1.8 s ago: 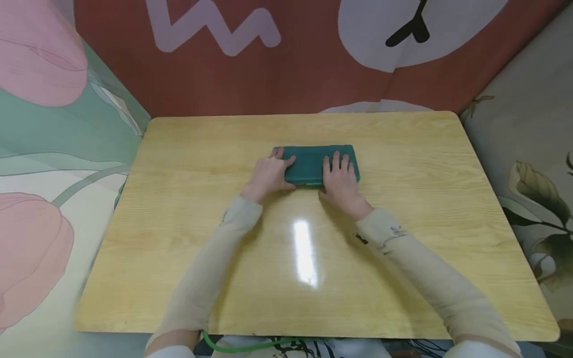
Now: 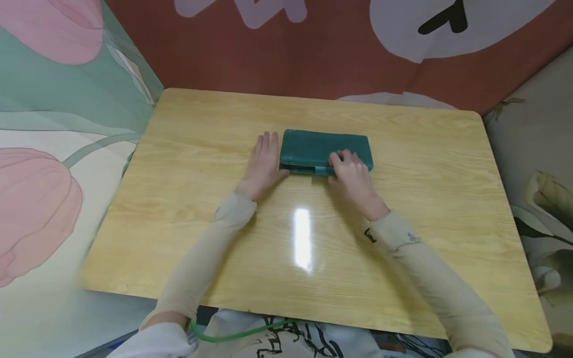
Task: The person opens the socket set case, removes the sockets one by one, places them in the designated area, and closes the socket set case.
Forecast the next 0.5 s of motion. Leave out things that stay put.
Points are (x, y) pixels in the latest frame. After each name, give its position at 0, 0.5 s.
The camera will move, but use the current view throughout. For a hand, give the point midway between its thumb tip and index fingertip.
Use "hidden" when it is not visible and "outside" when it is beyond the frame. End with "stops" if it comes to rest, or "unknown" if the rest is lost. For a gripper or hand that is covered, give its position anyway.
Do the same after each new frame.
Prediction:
left hand: (286, 154) (299, 158)
right hand: (336, 169) (340, 147)

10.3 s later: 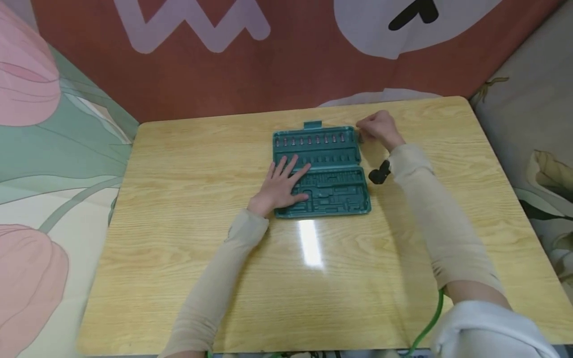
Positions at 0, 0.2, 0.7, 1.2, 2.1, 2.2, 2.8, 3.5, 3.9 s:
small silver bit socket: (342, 138) (342, 138) (343, 137) (342, 138) (368, 139) (367, 139) (365, 138) (364, 137) hidden
right hand: (360, 127) (349, 130) (344, 135) (346, 134) (370, 135) (370, 136) (369, 137) (365, 128) (338, 136)

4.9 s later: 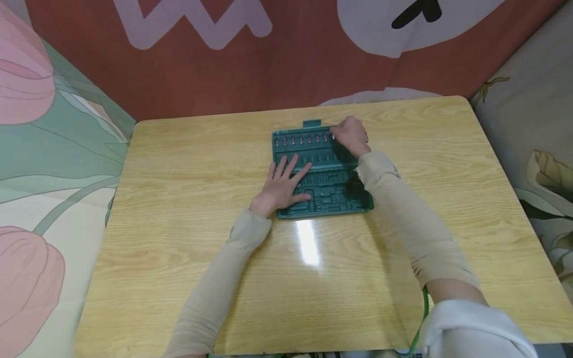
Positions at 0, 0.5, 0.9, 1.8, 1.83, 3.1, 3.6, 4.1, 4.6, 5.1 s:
small silver bit socket: (334, 136) (333, 132) (371, 133) stops
right hand: (338, 134) (337, 125) (371, 126) (374, 132) (374, 132) (329, 135) (331, 136) (329, 131) (330, 125) (330, 127)

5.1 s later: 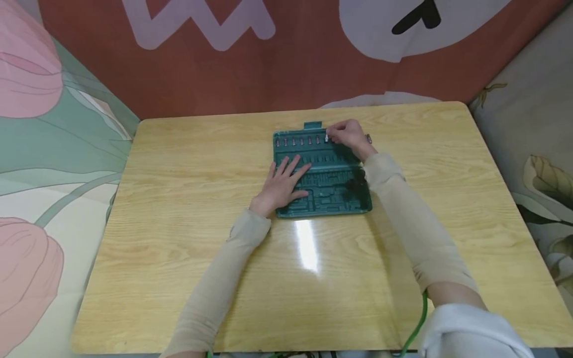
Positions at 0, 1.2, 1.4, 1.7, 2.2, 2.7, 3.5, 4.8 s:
small silver bit socket: (327, 137) (377, 140) stops
right hand: (330, 128) (379, 136) (379, 139) (380, 140) (379, 137) (354, 125) (322, 137) (326, 126)

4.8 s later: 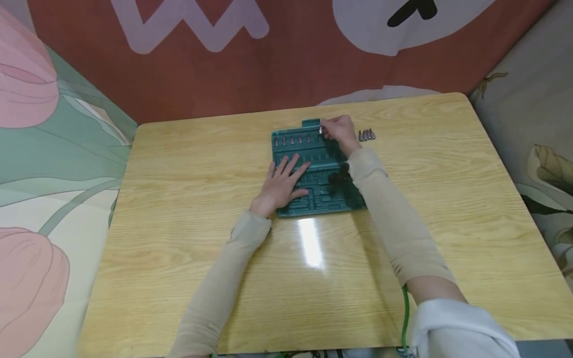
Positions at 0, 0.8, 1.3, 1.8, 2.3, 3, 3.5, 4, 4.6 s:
small silver bit socket: (321, 130) (385, 131) (377, 133) stops
right hand: (324, 124) (387, 124) (380, 128) (378, 129) (352, 116) (313, 137) (309, 134) (311, 132) (315, 128)

